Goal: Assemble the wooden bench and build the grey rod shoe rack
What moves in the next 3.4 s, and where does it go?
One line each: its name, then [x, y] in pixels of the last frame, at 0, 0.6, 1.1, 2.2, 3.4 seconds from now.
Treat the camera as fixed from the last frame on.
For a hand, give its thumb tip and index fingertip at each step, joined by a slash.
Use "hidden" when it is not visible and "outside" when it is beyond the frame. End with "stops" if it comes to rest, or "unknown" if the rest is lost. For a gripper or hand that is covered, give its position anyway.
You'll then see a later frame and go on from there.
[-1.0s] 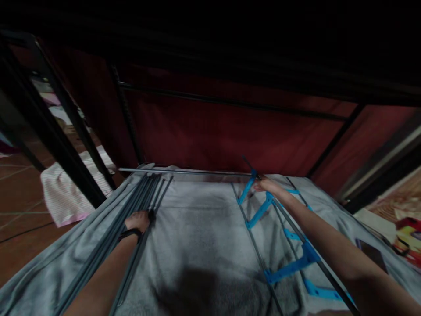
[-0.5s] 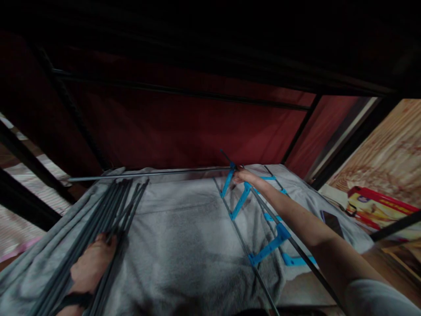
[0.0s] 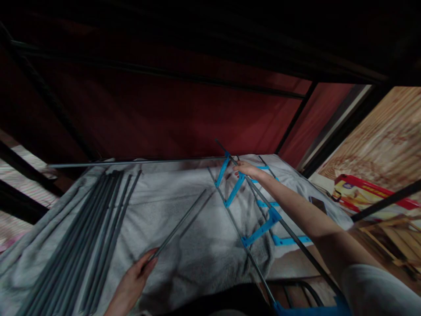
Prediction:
rack side frame with blue connectors: [249, 213] [254, 213] [254, 201] [266, 205] [257, 196]
grey metal rod: [139, 162] [146, 161] [171, 156] [194, 145] [178, 144]
grey metal rod: [155, 255] [172, 275] [174, 286] [183, 305] [168, 200]
left hand: [153, 260]/[157, 254] [175, 281]/[182, 270] [181, 290]/[191, 277] [198, 308]/[210, 294] [194, 191]/[197, 187]
right hand: [232, 169]/[231, 167] [248, 188]/[249, 187] [244, 172]/[246, 173] [267, 185]/[263, 182] [265, 184]/[259, 168]

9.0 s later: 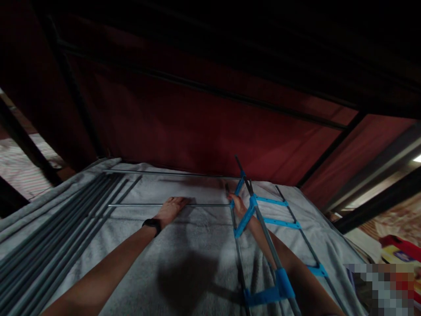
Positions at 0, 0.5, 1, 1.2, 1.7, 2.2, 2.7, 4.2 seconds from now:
rack side frame with blue connectors: hidden [254, 248] [239, 255] [243, 270] [249, 291] [262, 302] [278, 302] [270, 267]
grey metal rod: hidden [167, 181] [159, 193] [154, 200] [154, 208] [151, 220] [161, 192] [158, 171]
grey metal rod: [170, 205] [167, 205] [161, 213] [161, 213] [161, 213] [161, 213] [161, 213] [158, 210]
left hand: [179, 207]/[190, 202] [167, 217]/[174, 204] [239, 255]/[236, 230] [248, 264]/[237, 232] [246, 293]/[238, 257] [275, 309]/[267, 281] [300, 295]/[289, 278] [173, 211]/[181, 207]

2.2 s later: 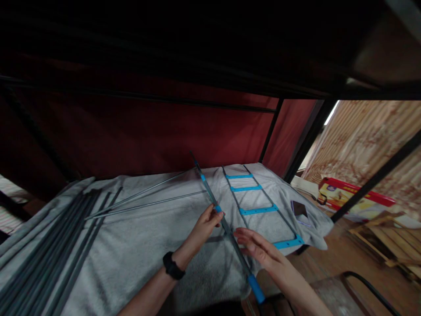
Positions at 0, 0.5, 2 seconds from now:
rack side frame with blue connectors: [220, 216] [229, 214] [226, 202]
grey metal rod: [143, 191] [145, 176] [139, 167]
left hand: [224, 213]/[224, 209] [239, 206]/[237, 205] [161, 204]/[167, 200]
right hand: [249, 247]/[238, 233] [252, 246]/[249, 221] [260, 231]/[254, 221]

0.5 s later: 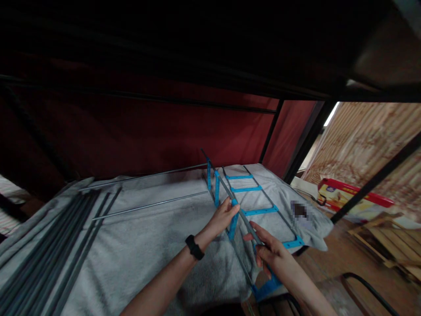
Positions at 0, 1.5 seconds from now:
rack side frame with blue connectors: [230, 215] [227, 203]
grey metal rod: [146, 176] [140, 168]
left hand: [240, 207]/[238, 206] [161, 205]/[167, 201]
right hand: [254, 247]/[250, 222] [262, 233]/[255, 222]

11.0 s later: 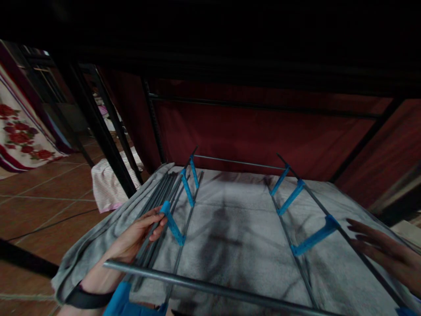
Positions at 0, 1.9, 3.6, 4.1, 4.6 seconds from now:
rack side frame with blue connectors: [176, 215] [178, 203] hidden hidden [183, 204]
grey metal rod: [238, 162] [242, 163] [241, 165] [246, 166] [247, 167]
left hand: [168, 216]/[164, 216] [189, 174]/[185, 181] unknown
right hand: [345, 238]/[340, 217] [216, 163]/[210, 159] [203, 165]/[201, 164] [208, 165]/[206, 164] [208, 169]/[204, 163]

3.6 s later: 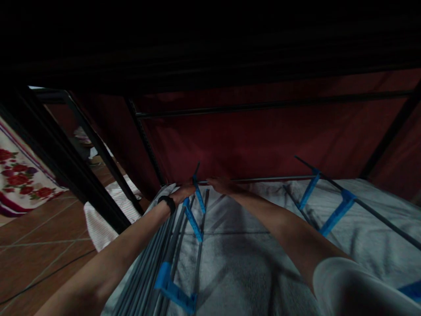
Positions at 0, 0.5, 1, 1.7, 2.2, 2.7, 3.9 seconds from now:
rack side frame with blue connectors: hidden hidden [190, 251] outside outside outside [177, 307]
grey metal rod: [257, 180] [263, 180] [267, 183] stops
right hand: [209, 185]/[206, 184] [215, 184]/[212, 182] [216, 191]/[210, 183] outside outside outside outside

